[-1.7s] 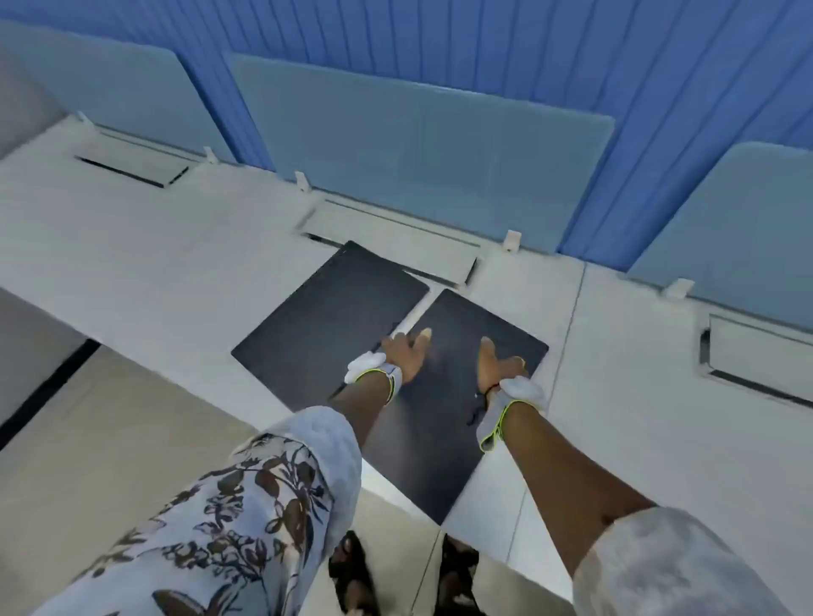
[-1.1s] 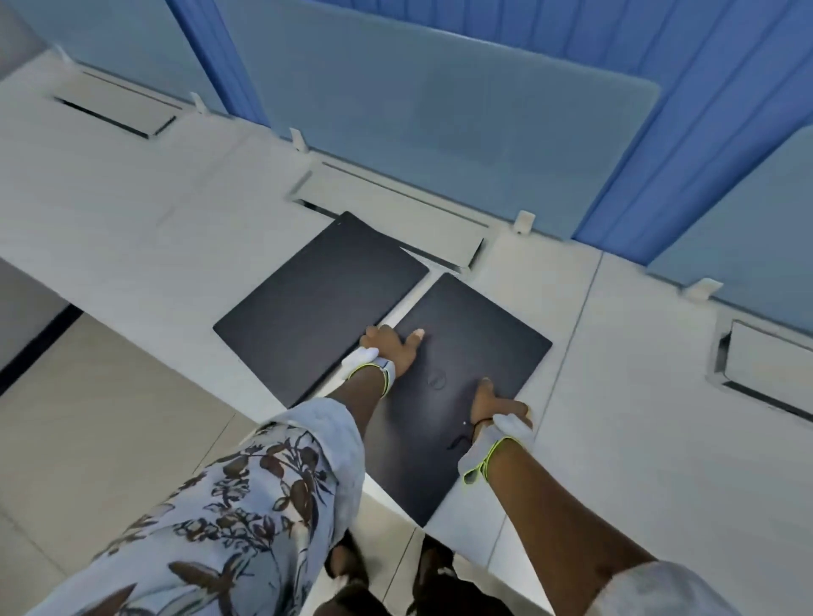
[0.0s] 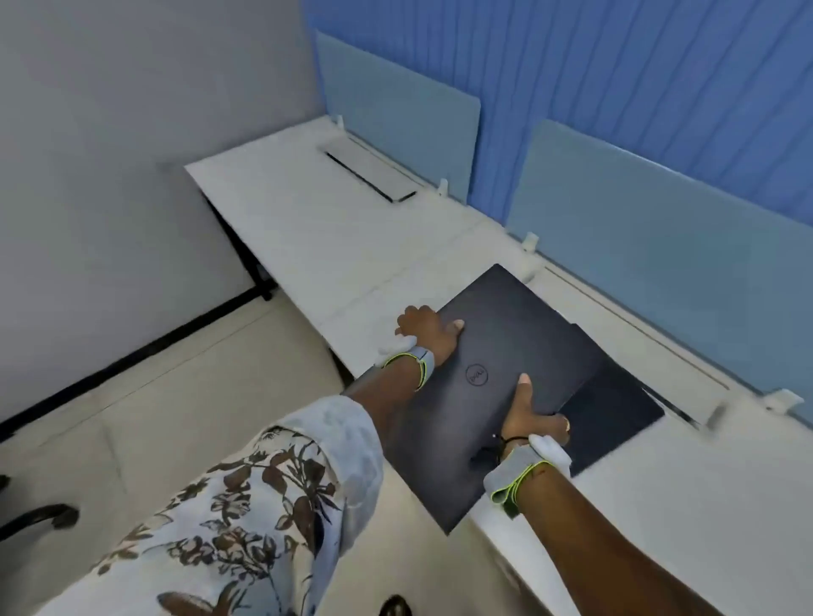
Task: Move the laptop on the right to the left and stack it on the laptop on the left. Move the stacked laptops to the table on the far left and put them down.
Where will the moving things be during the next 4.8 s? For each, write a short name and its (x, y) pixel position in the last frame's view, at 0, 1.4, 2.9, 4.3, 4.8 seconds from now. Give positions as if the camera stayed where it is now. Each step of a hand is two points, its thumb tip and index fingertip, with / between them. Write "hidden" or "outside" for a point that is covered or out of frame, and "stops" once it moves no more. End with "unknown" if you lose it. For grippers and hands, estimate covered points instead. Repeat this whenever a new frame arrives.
black Dell laptop: (476, 376) (298, 170) (296, 164) (300, 160) (300, 159)
left hand: (459, 320)/(426, 323) (279, 125)/(271, 138) (284, 125)/(280, 138) (287, 124)/(280, 133) (287, 126)/(279, 131)
right hand: (530, 376)/(539, 416) (301, 135)/(314, 170) (306, 136)/(312, 161) (308, 133)/(320, 154) (309, 132)/(322, 152)

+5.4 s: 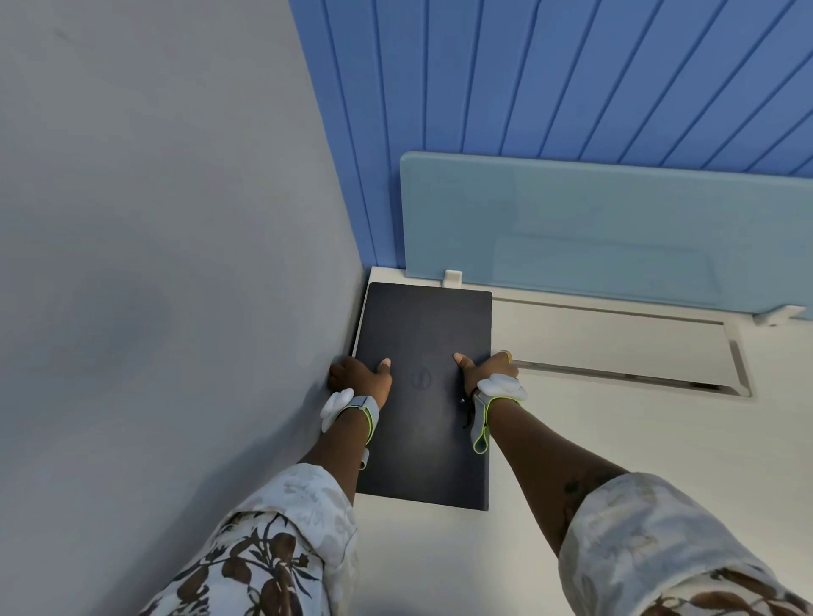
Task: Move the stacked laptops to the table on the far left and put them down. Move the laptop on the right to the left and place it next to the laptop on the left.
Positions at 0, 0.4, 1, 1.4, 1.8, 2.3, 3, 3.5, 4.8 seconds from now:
left hand: (385, 361)/(354, 371) (386, 363)/(355, 374) (384, 340)/(360, 362) (480, 329)/(477, 364) (662, 390)/(629, 406) outside outside outside outside
right hand: (458, 351)/(499, 365) (458, 353)/(496, 367) (464, 351)/(500, 364) (521, 349)/(526, 384) (675, 402)/(683, 441) outside outside outside outside

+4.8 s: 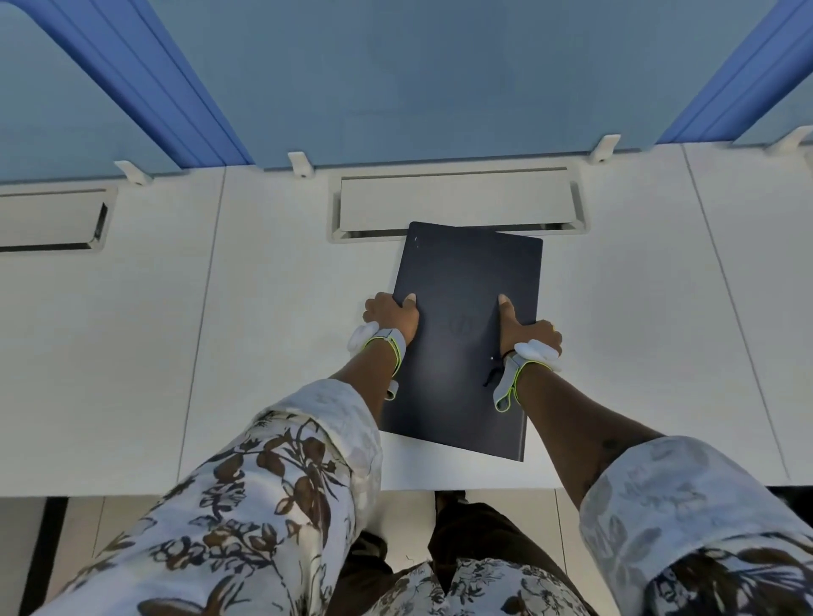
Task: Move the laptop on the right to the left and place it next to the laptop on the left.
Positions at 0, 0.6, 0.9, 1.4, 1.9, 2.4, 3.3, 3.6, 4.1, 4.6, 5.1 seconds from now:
black HP laptop: (464, 330) (300, 330) (148, 346) outside outside outside outside outside outside stops
left hand: (409, 297)/(388, 304) (234, 307)/(224, 318) (68, 327)/(63, 335) outside outside outside outside outside outside outside outside
right hand: (505, 294)/(530, 337) (320, 283)/(374, 317) (155, 300)/(232, 326) outside/(79, 293) outside/(18, 272) outside/(17, 269) outside/(1, 260) outside/(5, 259) outside/(13, 256) outside/(14, 259) outside/(6, 258)

